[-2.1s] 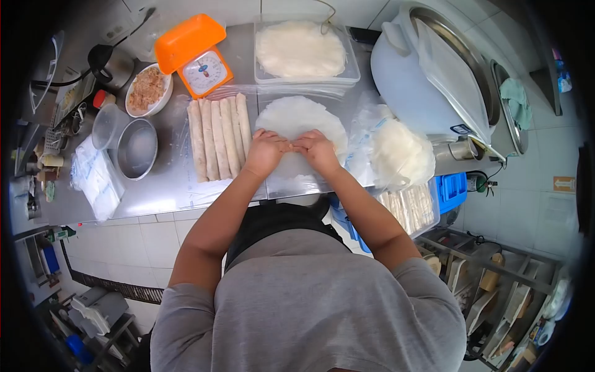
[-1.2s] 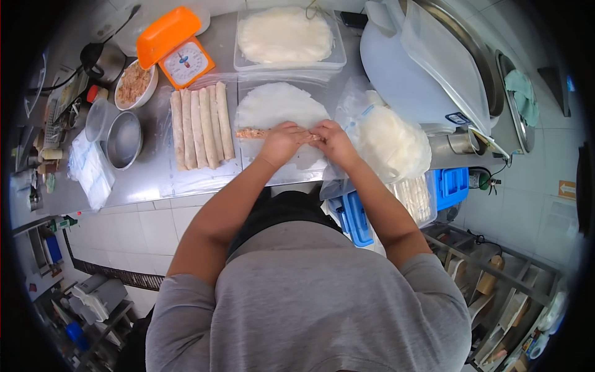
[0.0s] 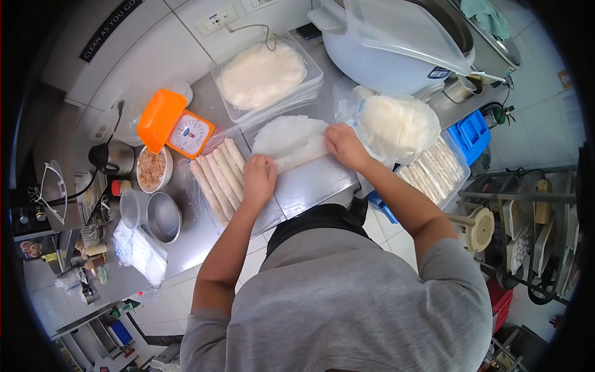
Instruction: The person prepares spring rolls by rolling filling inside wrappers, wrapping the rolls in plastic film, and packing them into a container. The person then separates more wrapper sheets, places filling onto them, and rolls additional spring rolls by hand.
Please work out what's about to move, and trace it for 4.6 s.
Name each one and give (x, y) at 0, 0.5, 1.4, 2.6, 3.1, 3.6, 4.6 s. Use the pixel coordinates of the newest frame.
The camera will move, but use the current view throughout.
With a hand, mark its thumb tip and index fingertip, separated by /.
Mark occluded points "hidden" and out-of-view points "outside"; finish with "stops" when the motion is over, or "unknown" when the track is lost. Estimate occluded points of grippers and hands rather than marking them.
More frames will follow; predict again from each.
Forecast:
spring roll: (297, 153) (297, 155) (245, 163) (282, 166) (291, 164) (297, 178) (297, 161)
left hand: (274, 165)/(272, 165) (297, 165)/(287, 154) (225, 262)/(214, 257) (278, 190)/(274, 176) (284, 179)/(274, 163) (284, 191)/(278, 185) (287, 169)/(284, 162)
right hand: (326, 142)/(326, 138) (304, 160)/(305, 147) (174, 239)/(161, 222) (270, 172)/(264, 146) (317, 140)/(316, 119) (333, 171)/(328, 163) (324, 155)/(318, 153)

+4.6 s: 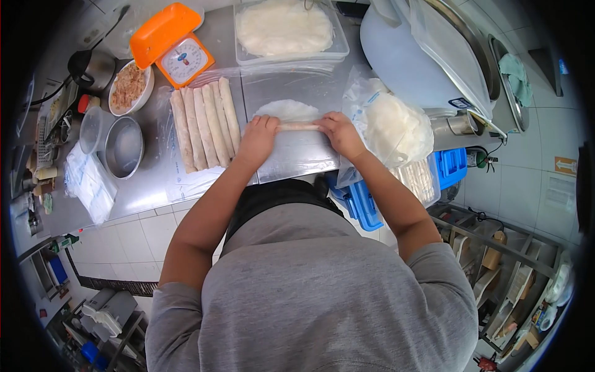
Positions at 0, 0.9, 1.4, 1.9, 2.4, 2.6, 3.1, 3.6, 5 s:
spring roll: (297, 126) (295, 111) (289, 97) (253, 80) (254, 113) (245, 144) (222, 171) (233, 201) (231, 211)
left hand: (277, 131)/(276, 122) (278, 109)/(279, 101) (277, 105)/(280, 88) (293, 66)/(287, 67) (300, 102)/(293, 99) (294, 139)/(277, 142) (288, 157)/(263, 162) (300, 177)/(277, 174) (301, 162)/(289, 165)
right hand: (321, 129)/(316, 125) (317, 108)/(317, 98) (305, 103)/(301, 93) (312, 104)/(313, 70) (257, 158)/(258, 94) (306, 150)/(260, 108) (292, 173)/(261, 129) (274, 216)/(256, 155) (273, 215)/(261, 150)

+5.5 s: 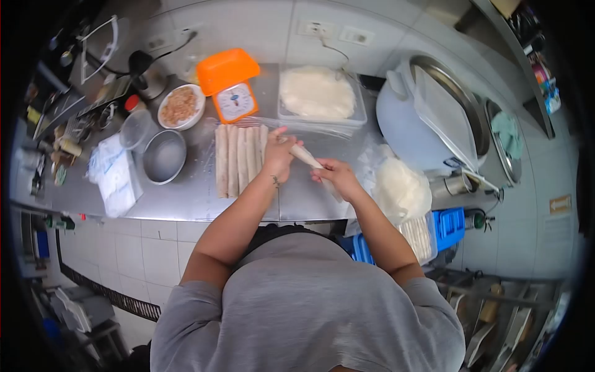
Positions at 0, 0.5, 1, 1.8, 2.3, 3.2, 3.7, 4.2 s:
spring roll: (314, 165) (320, 164) (350, 155) (330, 175) (317, 170) (304, 174) (230, 170) (224, 168)
left hand: (295, 138)/(286, 128) (332, 184)/(339, 164) (361, 155)/(356, 154) (344, 192)/(332, 189) (341, 183)/(328, 184) (328, 175)/(316, 180) (234, 130)/(228, 124) (306, 175)/(306, 155)
right hand: (315, 172)/(311, 163) (359, 162)/(358, 157) (346, 175)/(358, 152) (355, 173)/(337, 170) (337, 183)/(329, 167) (302, 195)/(313, 169) (353, 183)/(362, 172) (359, 182)/(365, 168)

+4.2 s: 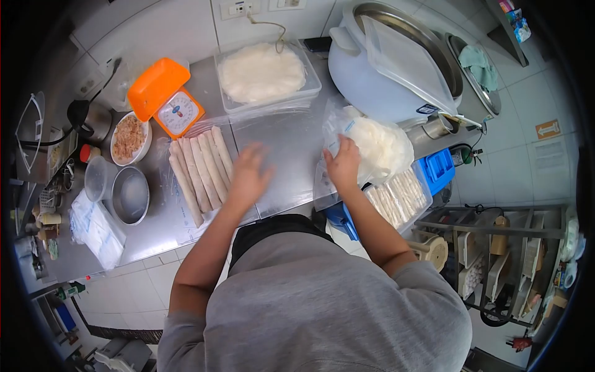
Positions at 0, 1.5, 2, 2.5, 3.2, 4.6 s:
spring roll: (185, 190) (158, 201) (269, 176) (292, 185) (294, 175) (277, 176)
clear plastic film sheet: (332, 153) (287, 154) (283, 150) (283, 150) (286, 147) (271, 146)
left hand: (270, 168)/(263, 147) (169, 216)/(158, 218) (251, 200)/(248, 185) (272, 201)/(270, 189) (260, 187)/(256, 185) (188, 163)/(170, 166)
right hand: (329, 156)/(331, 139) (274, 176)/(271, 166) (296, 151)/(289, 143) (319, 172)/(315, 168) (331, 159)/(331, 153) (295, 158)/(289, 145)

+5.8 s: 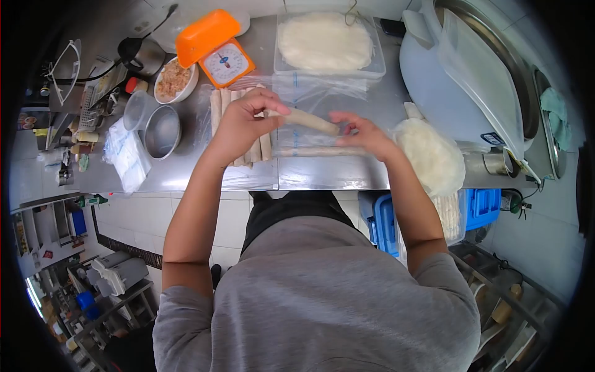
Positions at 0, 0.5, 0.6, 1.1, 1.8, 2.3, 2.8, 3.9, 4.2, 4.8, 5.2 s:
spring roll: (303, 119) (296, 103) (281, 94) (231, 123) (226, 130) (226, 130) (226, 130) (226, 130) (226, 124) (262, 89) (329, 123)
spring roll: hidden hidden (215, 128) (215, 128) (208, 121) (203, 120) (321, 134) (315, 142) (312, 140) (325, 141) (325, 141)
left hand: (279, 122)/(285, 112) (261, 98)/(266, 86) (230, 96)/(233, 86) (237, 155)/(230, 141) (215, 135)/(216, 129) (215, 130)/(211, 118) (286, 132)/(291, 125) (305, 145)/(298, 126) (241, 135)/(231, 133) (261, 98)/(254, 82) (304, 134)/(311, 120)
right hand: (337, 136)/(331, 115) (336, 133)/(323, 120) (331, 109)/(322, 100) (239, 84)/(241, 81) (210, 103)/(209, 95) (193, 115)/(186, 106) (355, 130)/(353, 124) (329, 153)/(324, 136) (307, 135)/(304, 122) (305, 75)/(293, 81) (352, 118)/(350, 111)

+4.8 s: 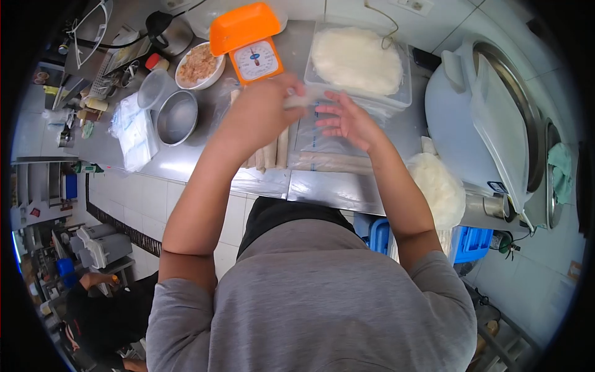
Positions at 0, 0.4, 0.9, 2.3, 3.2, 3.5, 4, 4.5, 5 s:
spring roll: (335, 166) (335, 166) (335, 166) (358, 148) (404, 253) (424, 257) hidden hidden hidden
spring roll: (297, 100) (349, 144) (340, 150) (356, 141) (408, 252) (428, 257) hidden hidden hidden
spring roll: (335, 160) (335, 160) (335, 160) (358, 145) (406, 253) (426, 257) hidden hidden hidden
clear plastic film sheet: (338, 141) (338, 141) (348, 135) (368, 152) (407, 253) (426, 257) hidden hidden hidden
left hand: (298, 112)/(293, 93) (323, 150)/(333, 138) (321, 117)/(322, 109) (315, 133)/(327, 122) (362, 210)/(367, 205) (340, 202)/(343, 197) (305, 192)/(309, 185) (220, 185)/(222, 179) (224, 142)/(230, 137)
right hand: (340, 95)/(325, 96) (372, 144)/(371, 136) (368, 129)/(368, 124) (344, 155)/(350, 136) (397, 260)/(401, 255) (415, 244)/(428, 240) (396, 176)/(402, 162) (337, 75)/(338, 71) (358, 54)/(358, 48)

